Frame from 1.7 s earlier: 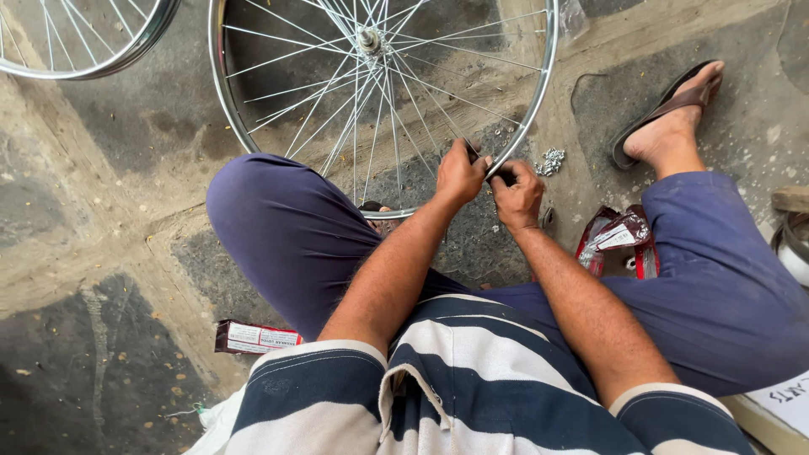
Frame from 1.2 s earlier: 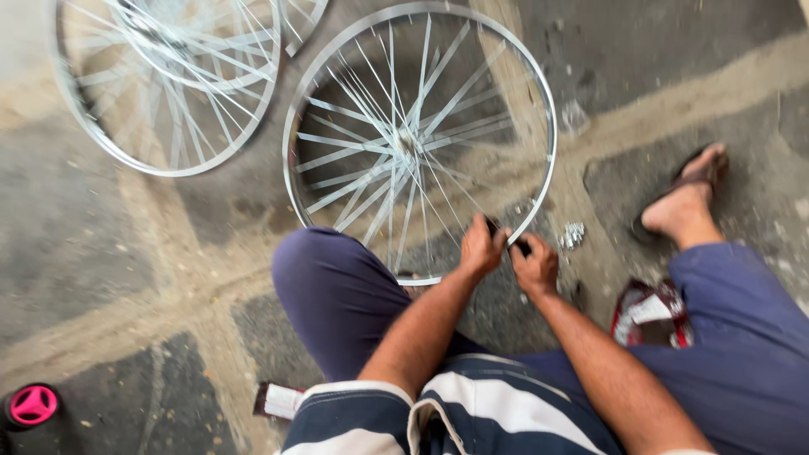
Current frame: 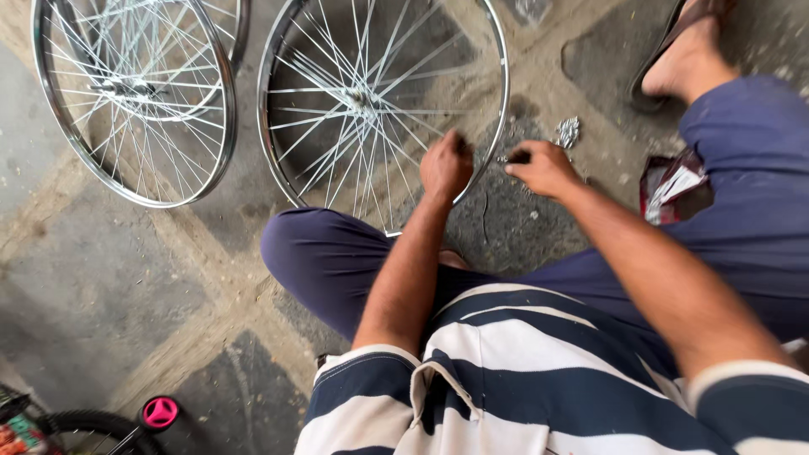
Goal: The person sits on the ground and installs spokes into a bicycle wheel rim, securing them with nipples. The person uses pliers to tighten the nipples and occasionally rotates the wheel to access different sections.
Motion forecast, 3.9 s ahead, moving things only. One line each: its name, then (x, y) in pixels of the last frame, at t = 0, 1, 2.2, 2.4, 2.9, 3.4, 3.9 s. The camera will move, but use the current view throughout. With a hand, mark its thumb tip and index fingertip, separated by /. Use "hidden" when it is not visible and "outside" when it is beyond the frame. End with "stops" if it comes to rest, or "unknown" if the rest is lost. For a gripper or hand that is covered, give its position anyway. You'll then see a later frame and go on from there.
silver spoked bicycle wheel: (369, 101) (365, 99) (360, 91) stops
left hand: (465, 147)/(459, 147) (475, 162)/(478, 149) (475, 155)/(472, 156) (476, 154)/(470, 160) (472, 153)/(466, 158) (471, 156)/(468, 157) (469, 159)/(470, 152)
right hand: (507, 168)/(511, 156) (484, 166)/(488, 163) (485, 160)/(484, 156) stops

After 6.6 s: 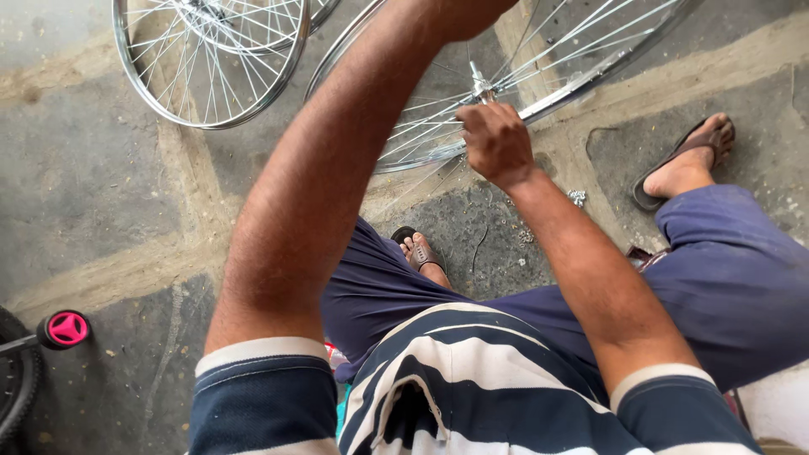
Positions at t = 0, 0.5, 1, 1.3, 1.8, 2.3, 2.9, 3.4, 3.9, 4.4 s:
silver spoked bicycle wheel: (485, 86) (492, 96) (498, 106) (481, 107) (488, 95) (479, 105) (465, 102) (474, 105) (468, 114) (493, 108)
right hand: (465, 119)/(464, 117) (582, 119)/(558, 150) (506, 149)/(499, 131) (488, 140)/(493, 142) (498, 143)/(494, 125) (490, 144)/(493, 134) (533, 156)/(539, 162) (495, 162)/(505, 128) (482, 139)/(486, 143) (490, 145)/(490, 149)

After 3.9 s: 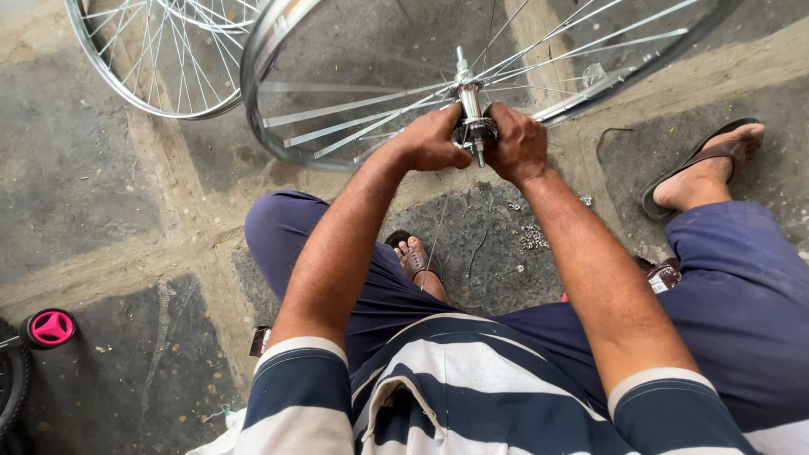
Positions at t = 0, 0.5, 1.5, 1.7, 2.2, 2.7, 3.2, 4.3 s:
silver spoked bicycle wheel: (470, 88) (499, 81) (504, 83) (467, 80) (433, 102) (414, 105) (434, 83) (443, 115)
left hand: (461, 162)/(460, 126) (442, 117)/(459, 99) (474, 82)/(480, 70) (450, 82)/(456, 74) (423, 95)/(432, 88) (408, 94)/(419, 55) (448, 169)/(430, 162) (453, 184)/(441, 182)
right hand: (485, 116)/(490, 121) (494, 123)/(494, 127) (512, 153)/(518, 143) (563, 132)/(567, 134) (514, 178)/(518, 170) (467, 216)/(468, 213) (464, 186)/(464, 191) (459, 136)/(462, 126)

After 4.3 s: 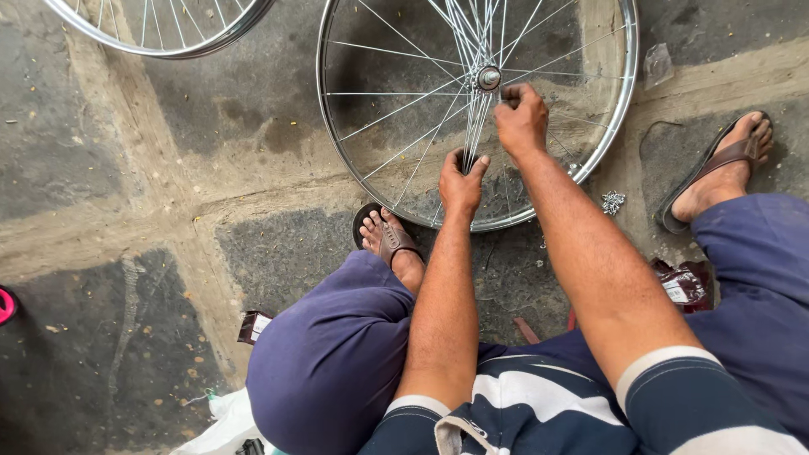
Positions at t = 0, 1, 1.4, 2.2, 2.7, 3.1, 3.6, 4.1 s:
silver spoked bicycle wheel: (484, 78) (485, 81) (483, 79) (485, 81) (479, 80) (467, 105) (456, 130) (450, 133)
left hand: (484, 159)/(468, 153) (478, 166)/(460, 146) (474, 160)/(465, 151) (470, 156)/(459, 148) (482, 147)/(490, 161) (490, 160)/(480, 152) (498, 148)/(479, 151) (486, 169)/(464, 149)
right hand: (499, 107)/(503, 95) (522, 126)/(538, 99) (475, 145)/(483, 129) (482, 183)/(485, 172) (495, 217)/(486, 217) (522, 204)/(526, 203) (540, 195)/(542, 187) (532, 191)/(559, 172)

